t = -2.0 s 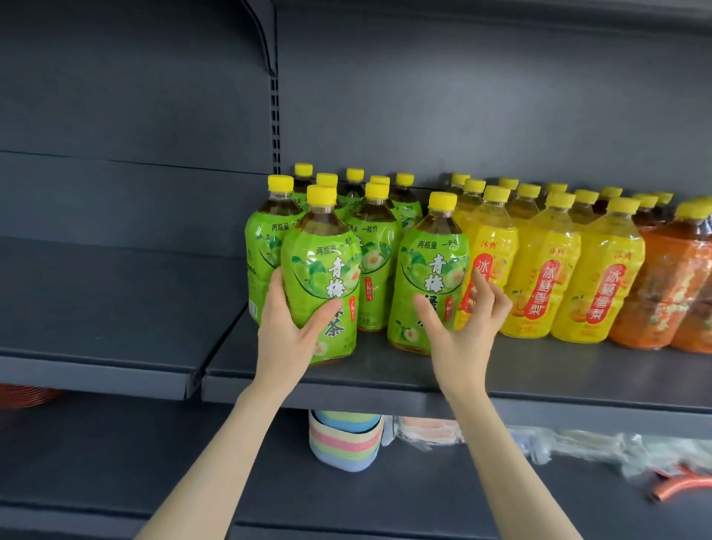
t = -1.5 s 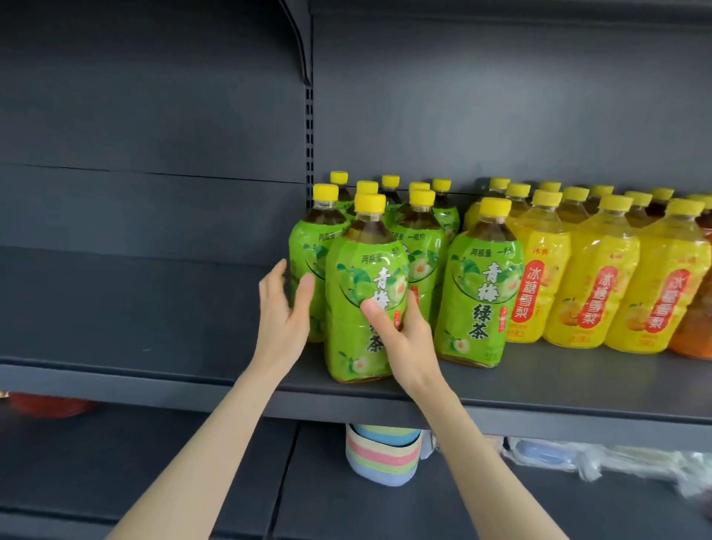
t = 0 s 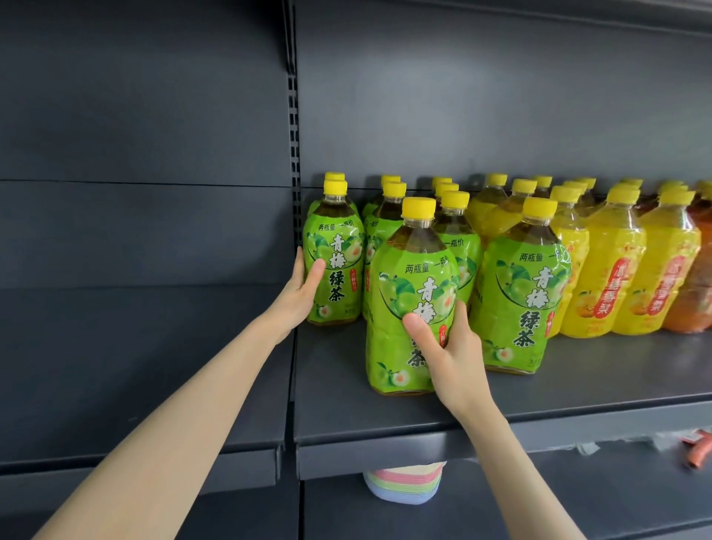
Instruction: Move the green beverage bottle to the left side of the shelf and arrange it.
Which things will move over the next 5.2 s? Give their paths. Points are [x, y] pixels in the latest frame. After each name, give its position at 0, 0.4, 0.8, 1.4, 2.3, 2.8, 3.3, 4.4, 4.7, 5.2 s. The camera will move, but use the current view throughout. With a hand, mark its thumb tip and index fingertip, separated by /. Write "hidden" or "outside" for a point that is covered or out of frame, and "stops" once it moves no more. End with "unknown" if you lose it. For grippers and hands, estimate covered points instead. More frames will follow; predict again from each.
green tea bottle with yellow cap: [412, 304] [411, 303] [355, 294] [342, 279] [349, 279] stops
green tea bottle with yellow cap: [523, 293] [523, 293] [523, 293] [523, 293] [523, 293] [523, 293] [540, 290] [519, 277] [557, 272] [557, 272]
green tea bottle with yellow cap: [334, 258] [335, 257] [332, 216] stops
green tea bottle with yellow cap: [459, 256] [459, 256] [459, 256] [459, 256] [459, 256] [459, 256] [456, 285] [439, 301] [448, 302] [518, 307]
left hand: [323, 256]/[302, 241] [320, 255]/[307, 243] [305, 244]/[330, 235] [313, 244]/[313, 236] [330, 260]/[310, 246] [471, 258]/[431, 226] [491, 273]/[425, 229] [474, 270]/[404, 234] [472, 273]/[416, 232] [446, 232]/[426, 214]
right hand: [408, 316]/[422, 298] [404, 316]/[426, 287] [345, 301]/[381, 277] [334, 318]/[367, 264] [396, 297]/[404, 283] [508, 273]/[549, 223] [504, 276]/[548, 227] [475, 260]/[503, 224] [500, 269]/[514, 240] [531, 297]/[541, 259]

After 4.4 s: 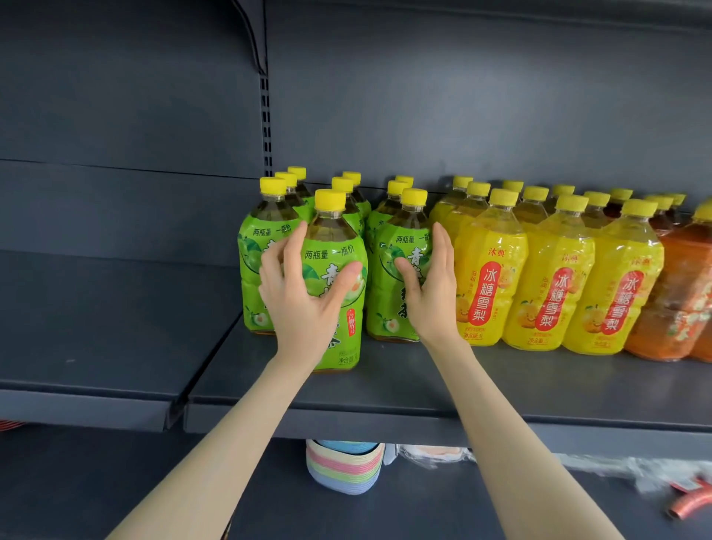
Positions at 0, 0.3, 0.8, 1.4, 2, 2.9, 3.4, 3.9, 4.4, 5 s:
green tea bottle with yellow cap: [402, 271] [388, 262] stops
green tea bottle with yellow cap: [330, 287] [338, 289] [418, 303] [430, 302] [430, 300] [416, 303] [340, 283] [342, 270] stops
green tea bottle with yellow cap: [350, 214] [350, 214] [350, 214] [343, 257] [350, 256] [346, 212] stops
left hand: [359, 260]/[307, 222] [355, 262]/[315, 221] [352, 225]/[344, 207] [364, 191]/[345, 173] [368, 216]/[363, 175] [343, 196]/[343, 151] [279, 239]/[232, 226] [286, 250]/[268, 239] stops
right hand: [402, 257]/[436, 224] [409, 265]/[433, 238] [420, 293]/[449, 258] [433, 297]/[471, 267] [435, 296]/[472, 263] [421, 292]/[442, 265] [316, 305]/[379, 259] [329, 299]/[379, 250] stops

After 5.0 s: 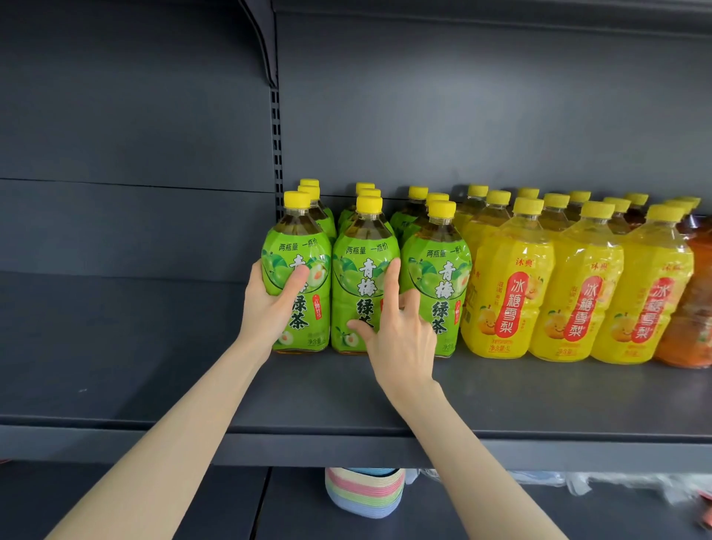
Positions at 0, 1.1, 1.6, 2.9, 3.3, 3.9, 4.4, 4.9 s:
green tea bottle with yellow cap: [436, 284] [479, 289] [487, 339] [472, 315] [449, 288] [450, 286] [451, 288] [438, 285]
left hand: [304, 266]/[286, 256] [469, 215]/[431, 185] [421, 219]/[390, 199] [458, 216]/[441, 198] [391, 302]/[354, 238] [396, 302]/[363, 243] [366, 299]/[342, 265] [307, 274]/[286, 258]
right hand: [349, 318]/[399, 261] [436, 319]/[468, 275] [446, 313]/[440, 279] [435, 356]/[459, 278] [429, 319]/[461, 274] [435, 321]/[469, 273] [436, 318]/[477, 268] [372, 307]/[464, 259]

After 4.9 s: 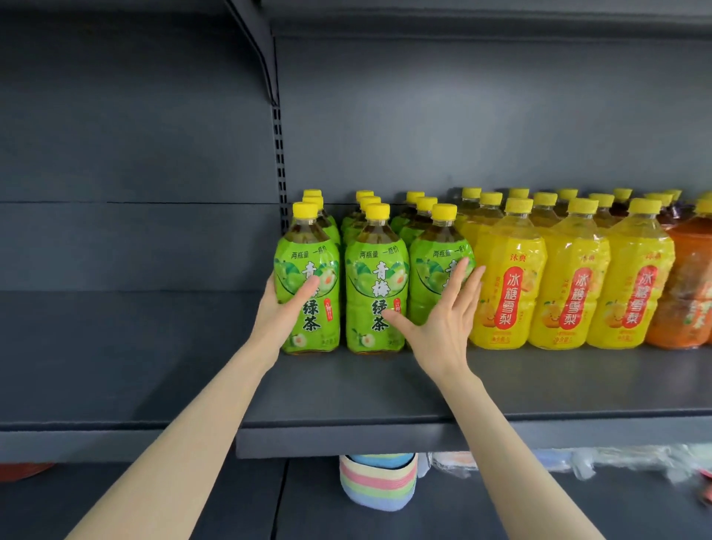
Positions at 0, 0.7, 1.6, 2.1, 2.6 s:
left hand: [317, 278]/[295, 264] [316, 280]/[298, 269] [316, 278]/[301, 268] [358, 304]/[299, 249] [364, 315]/[351, 260]
right hand: [379, 306]/[461, 257] [381, 306]/[458, 259] [382, 307]/[459, 259] [390, 308]/[459, 253] [393, 302]/[440, 248]

